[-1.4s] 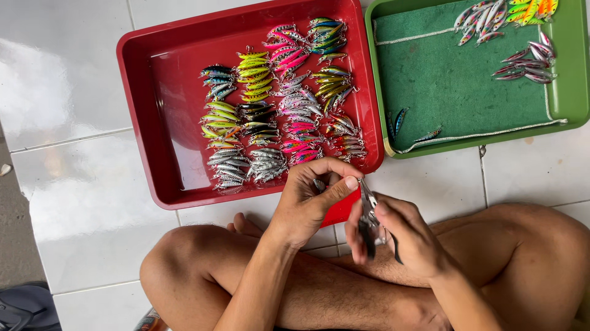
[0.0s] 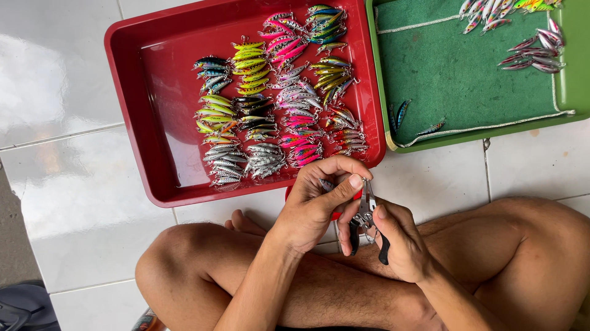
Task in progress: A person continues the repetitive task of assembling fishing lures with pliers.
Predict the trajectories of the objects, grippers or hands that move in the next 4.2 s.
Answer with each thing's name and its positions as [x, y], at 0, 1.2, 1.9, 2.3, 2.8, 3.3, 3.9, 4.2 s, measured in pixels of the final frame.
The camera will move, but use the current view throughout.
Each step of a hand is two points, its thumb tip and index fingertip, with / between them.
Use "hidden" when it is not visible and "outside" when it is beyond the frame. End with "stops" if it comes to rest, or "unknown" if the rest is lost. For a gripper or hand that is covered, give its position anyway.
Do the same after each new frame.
black-handled metal pliers: [367, 211] [373, 188] [369, 194] [362, 184] [368, 187] [384, 202] [371, 191] [379, 205]
blue striped fishing lure: [326, 185] [350, 173] [347, 175] [345, 173] [351, 175] [355, 172] [338, 185] [349, 176]
left hand: [363, 180]/[371, 180] [363, 179]/[358, 162] [356, 178]/[353, 165] [350, 177]/[346, 152] [358, 180]/[355, 155] [357, 178]/[360, 168] [356, 182]/[357, 180] [355, 180]/[357, 176]
right hand: [376, 206]/[345, 222] [377, 187]/[361, 207] [373, 191]/[363, 209] [364, 190]/[362, 202] [374, 194]/[370, 208] [387, 191]/[383, 222] [375, 196]/[374, 213] [381, 194]/[375, 226]

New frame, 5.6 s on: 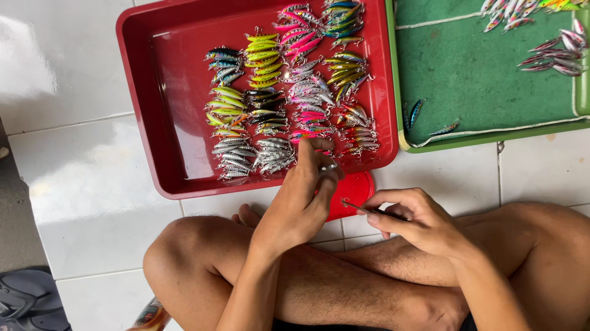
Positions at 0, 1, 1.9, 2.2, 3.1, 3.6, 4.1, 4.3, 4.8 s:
black-handled metal pliers: [373, 212] [386, 187] [385, 208] [378, 209] [381, 210] [381, 207] [402, 191] [394, 193] [369, 193]
blue striped fishing lure: [328, 166] [331, 185] [333, 178] [330, 177] [337, 180] [334, 180] [342, 165] [338, 157] [355, 161]
left hand: [327, 179]/[332, 150] [350, 190]/[327, 141] [367, 183]/[348, 142] [367, 181]/[342, 140] [374, 180]/[348, 149] [376, 178]/[343, 148] [340, 171]/[346, 159] [341, 165]/[341, 165] [358, 174]/[361, 161]
right hand: [367, 220]/[359, 219] [359, 197]/[371, 186] [393, 214]/[368, 214] [385, 211]/[362, 225] [389, 210]/[361, 221] [390, 205]/[365, 222] [408, 174]/[392, 187] [402, 180]/[376, 194] [373, 190]/[357, 210]

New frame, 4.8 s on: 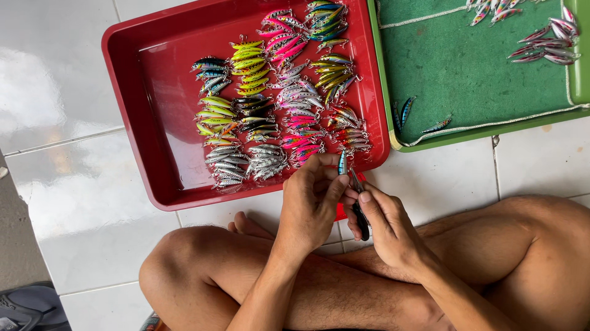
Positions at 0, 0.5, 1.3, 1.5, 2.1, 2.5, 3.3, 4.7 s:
black-handled metal pliers: [359, 195] [359, 195] [373, 209] [356, 190] [356, 188] [358, 186] [366, 196] [389, 174]
blue striped fishing lure: [342, 164] [342, 164] [344, 164] [342, 168] [341, 169] [343, 167] [328, 154] hidden
left hand: [345, 177]/[348, 163] [342, 175]/[345, 164] [342, 175]/[341, 168] [341, 179]/[342, 170] [342, 180]/[343, 172] [345, 179]/[346, 171] [329, 173]/[328, 158] outside
right hand: [362, 191]/[347, 212] [362, 190]/[350, 214] [371, 190]/[362, 219] [360, 200]/[358, 201] [359, 199]/[362, 203] [362, 200]/[362, 182] [369, 190]/[352, 220] [390, 174]/[374, 189]

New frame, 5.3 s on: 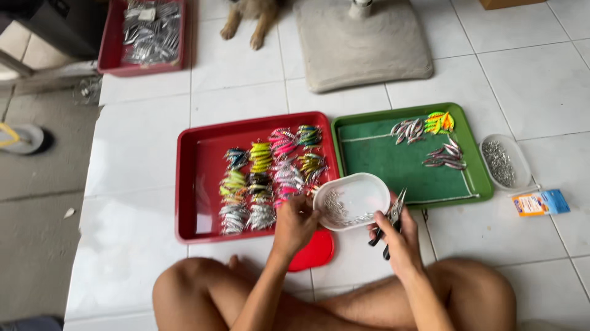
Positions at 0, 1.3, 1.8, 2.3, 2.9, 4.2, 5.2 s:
black-handled metal pliers: [394, 216] [381, 257] [401, 250] [416, 170] [396, 103] [363, 247] [349, 249]
translucent white plastic tub: [351, 200] [346, 228] [362, 223] [383, 143] [364, 94] [357, 106] [357, 106]
bunch of small metal hooks: [337, 208] [314, 237] stops
left hand: [317, 210]/[314, 212] [284, 227]/[281, 229] [285, 232]/[278, 234] [292, 241]/[289, 248] [294, 246]/[292, 249] [299, 248]/[293, 240] [299, 245]/[294, 240]
right hand: [378, 212]/[382, 192] [354, 261]/[370, 237] [375, 246]/[392, 227] [400, 155]/[406, 152] [390, 92]/[392, 95] [355, 253]/[349, 236] [344, 253]/[341, 246]

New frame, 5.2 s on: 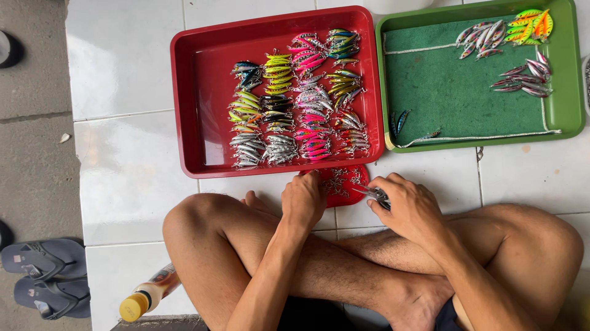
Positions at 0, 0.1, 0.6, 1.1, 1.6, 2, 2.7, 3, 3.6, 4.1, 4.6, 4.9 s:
black-handled metal pliers: [378, 195] [374, 200] [362, 196] [368, 195] [367, 188] [370, 188] [378, 194] [360, 196] [381, 191] [379, 190] [374, 195] [371, 195]
left hand: [320, 191]/[314, 185] [313, 192]/[309, 186] [310, 193]/[312, 186] [318, 187]/[327, 184] [316, 190]/[327, 189] [312, 192]/[324, 193] [314, 189]/[322, 187] [313, 194]/[316, 191] [309, 192]/[316, 186] [311, 192]/[314, 188] [308, 194]/[317, 187] [311, 192]/[320, 184]
right hand: [372, 200]/[369, 192] [369, 203]/[366, 194] [358, 201]/[358, 186] [363, 200]/[362, 187] [362, 195]/[363, 182] [366, 195]/[366, 181] [372, 201]/[370, 190] [358, 201]/[354, 190] [376, 198]/[374, 186] [375, 196]/[375, 186] [370, 200]/[368, 189] [365, 199]/[362, 190]

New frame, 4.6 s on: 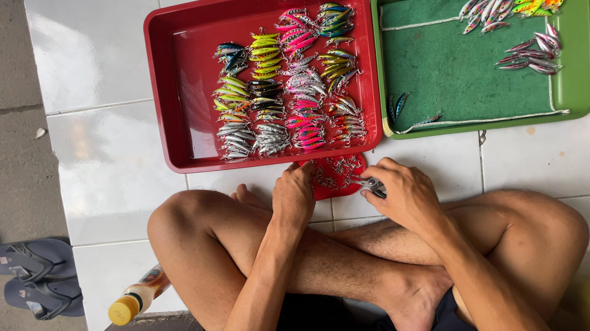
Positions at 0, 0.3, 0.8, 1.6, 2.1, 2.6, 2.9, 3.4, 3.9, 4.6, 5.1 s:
black-handled metal pliers: [372, 185] [369, 185] [355, 181] [410, 83] [362, 158] [339, 193] [329, 190] [328, 187] [334, 189] [348, 196] [360, 197]
pair of blue fishing lures: [398, 106] [398, 106] [398, 106] [404, 100] [347, 142] [282, 106] [282, 111] [290, 124] [291, 127] [302, 153] [316, 169]
left hand: [303, 185]/[312, 177] [306, 182]/[315, 174] [306, 190]/[305, 179] [334, 144]/[330, 139] [342, 131]/[354, 125] [277, 112]/[281, 96] [274, 117]/[285, 105] [291, 132]/[298, 122] [291, 136]/[299, 123] [299, 155]/[294, 167] [319, 173]/[321, 182]
right hand: [368, 190]/[366, 179] [363, 190]/[360, 180] [353, 190]/[349, 177] [403, 98]/[411, 89] [340, 141]/[350, 147] [337, 211]/[335, 181] [327, 204]/[324, 178] [323, 201]/[322, 177] [325, 203]/[323, 180] [352, 214]/[342, 188] [368, 221]/[354, 194]

